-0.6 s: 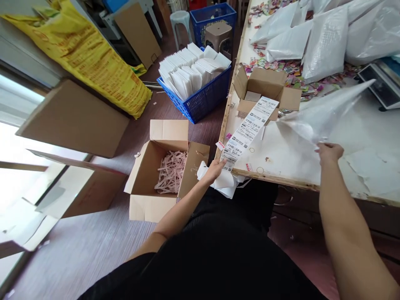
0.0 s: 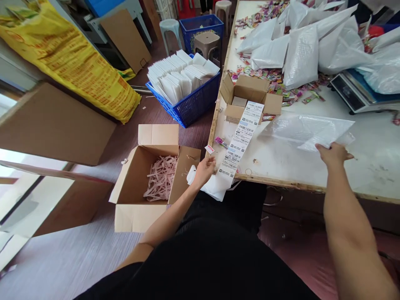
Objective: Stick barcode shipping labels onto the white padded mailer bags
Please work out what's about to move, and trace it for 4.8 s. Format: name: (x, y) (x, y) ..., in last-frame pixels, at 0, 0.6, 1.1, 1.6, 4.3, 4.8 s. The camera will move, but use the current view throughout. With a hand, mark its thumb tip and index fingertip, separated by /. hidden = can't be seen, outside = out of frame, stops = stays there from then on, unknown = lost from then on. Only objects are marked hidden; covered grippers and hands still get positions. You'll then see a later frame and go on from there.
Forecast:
white padded mailer bag: (309, 132) (275, 171) (273, 178) (266, 180) (260, 150) (271, 157)
left hand: (217, 161)/(216, 158) (255, 178)/(252, 184) (254, 185)/(252, 166) (244, 190)/(258, 187) (252, 143)/(252, 137) unknown
right hand: (315, 144)/(328, 147) (247, 191)/(246, 190) (270, 220)/(267, 221) (293, 209)/(300, 194) unknown

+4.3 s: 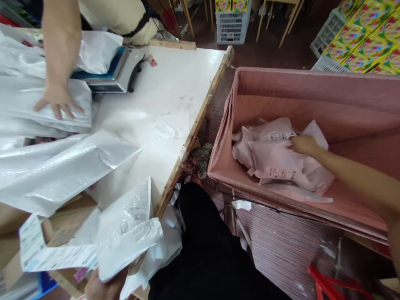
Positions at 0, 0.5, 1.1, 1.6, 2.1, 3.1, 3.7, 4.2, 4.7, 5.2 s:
long strip of barcode shipping labels: (47, 253) (47, 253) (47, 253) (75, 287) (102, 257) outside outside outside outside outside
white padded mailer bag: (126, 232) (121, 246) (109, 276) outside (143, 236) outside stops

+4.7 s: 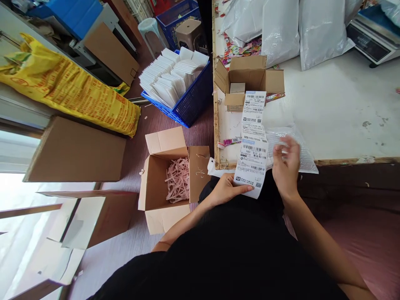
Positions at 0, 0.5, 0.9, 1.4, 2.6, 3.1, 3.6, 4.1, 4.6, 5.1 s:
long strip of barcode shipping labels: (252, 143) (246, 140) (251, 138) (255, 139) (238, 137) (238, 133) (238, 131) (239, 129) (239, 130) (238, 132)
white padded mailer bag: (289, 149) (289, 149) (289, 149) (289, 149) (279, 148) (360, 146) hidden hidden hidden hidden
white padded mailer bag: hidden hidden hidden hidden outside outside outside outside outside (378, 114)
barcode shipping label: (251, 168) (244, 163) (251, 164) hidden (272, 146) (352, 135) hidden hidden hidden hidden
left hand: (254, 189)/(253, 182) (251, 190)/(245, 194) (246, 193)/(245, 197) (221, 194)/(215, 196) (220, 172)/(219, 170) (223, 167)/(221, 166) (222, 164)/(221, 164) (221, 162)/(221, 164) (221, 162)/(220, 164) (222, 165)/(221, 165)
right hand: (274, 150)/(276, 141) (252, 187)/(243, 174) (254, 185)/(243, 174) unknown

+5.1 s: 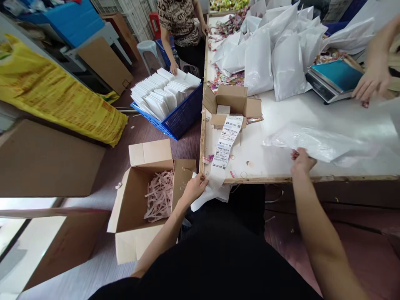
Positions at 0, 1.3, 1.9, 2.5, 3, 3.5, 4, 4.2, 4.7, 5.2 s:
long strip of barcode shipping labels: (224, 150) (225, 148) (225, 148) (225, 148) (225, 148) (225, 148) (226, 146) (221, 144) (230, 150) (209, 146)
white padded mailer bag: (325, 144) (273, 179) (267, 179) (266, 175) (258, 172) (254, 173) stops
barcode shipping label: hidden hidden hidden hidden hidden hidden hidden hidden (230, 168) (279, 179)
left hand: (207, 182)/(207, 181) (248, 186)/(250, 193) (228, 180)/(237, 171) (240, 174)/(234, 179) (238, 201)/(235, 195) (173, 186)/(169, 182) (227, 151)/(221, 142) (220, 140)/(217, 144) (227, 166)/(231, 173) (207, 151)/(215, 154)
right hand: (301, 144)/(301, 149) (243, 196)/(240, 193) unknown

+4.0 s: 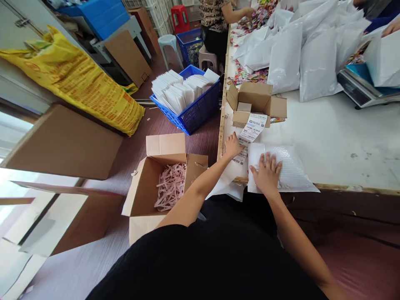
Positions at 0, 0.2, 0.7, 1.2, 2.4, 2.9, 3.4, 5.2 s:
long strip of barcode shipping labels: (245, 142) (242, 140) (258, 144) (230, 140) (248, 144) (245, 140) (250, 141) (257, 139)
white padded mailer bag: (384, 58) (384, 58) (384, 58) (384, 58) (384, 58) (384, 58) (356, 137) (300, 178)
barcode shipping label: hidden hidden (255, 163) (312, 178) (266, 169) hidden hidden hidden
left hand: (245, 147)/(239, 138) (240, 135)/(237, 139) (252, 161)/(254, 169) (227, 145)/(234, 149) (254, 138)/(248, 124) (240, 158)/(238, 155) (240, 162)/(238, 159) (251, 175)/(266, 170)
right hand: (251, 165)/(261, 155) (250, 166)/(262, 155) (254, 176)/(250, 173) (292, 154)/(293, 156) (288, 171)/(303, 169) unknown

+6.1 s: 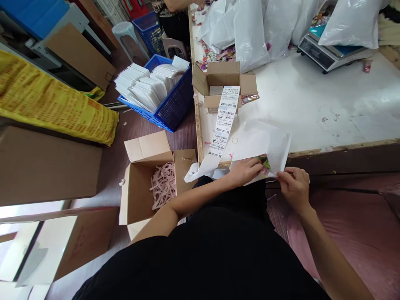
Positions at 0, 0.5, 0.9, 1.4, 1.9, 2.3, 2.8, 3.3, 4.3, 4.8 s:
long strip of barcode shipping labels: (223, 125) (223, 125) (223, 125) (223, 125) (223, 125) (222, 126) (220, 131) (210, 128) stops
white padded mailer bag: (262, 150) (262, 151) (262, 152) (262, 147) (255, 145) (255, 145) (255, 145) (255, 145) (259, 144) hidden
barcode shipping label: hidden hidden hidden hidden hidden hidden (222, 149) (235, 158) (264, 150) hidden
thin adhesive backing strip: (287, 178) (289, 178) (308, 171) (286, 200) (248, 210) (160, 170) hidden hidden hidden hidden
left hand: (260, 170)/(262, 172) (248, 173)/(264, 165) (235, 159)/(247, 157) (236, 149)/(230, 154) (237, 172)/(235, 161) (162, 168)/(164, 168) (215, 150)/(216, 148) (210, 144)/(217, 141) (206, 148)/(211, 146) (211, 149)/(213, 146)
right hand: (280, 176)/(277, 176) (284, 182)/(285, 175) (282, 175)/(276, 172) (282, 167)/(286, 175) (260, 178)/(257, 192) (221, 139)/(221, 140) (224, 144)/(227, 136) (262, 161)/(263, 163) (267, 152)/(286, 152) unknown

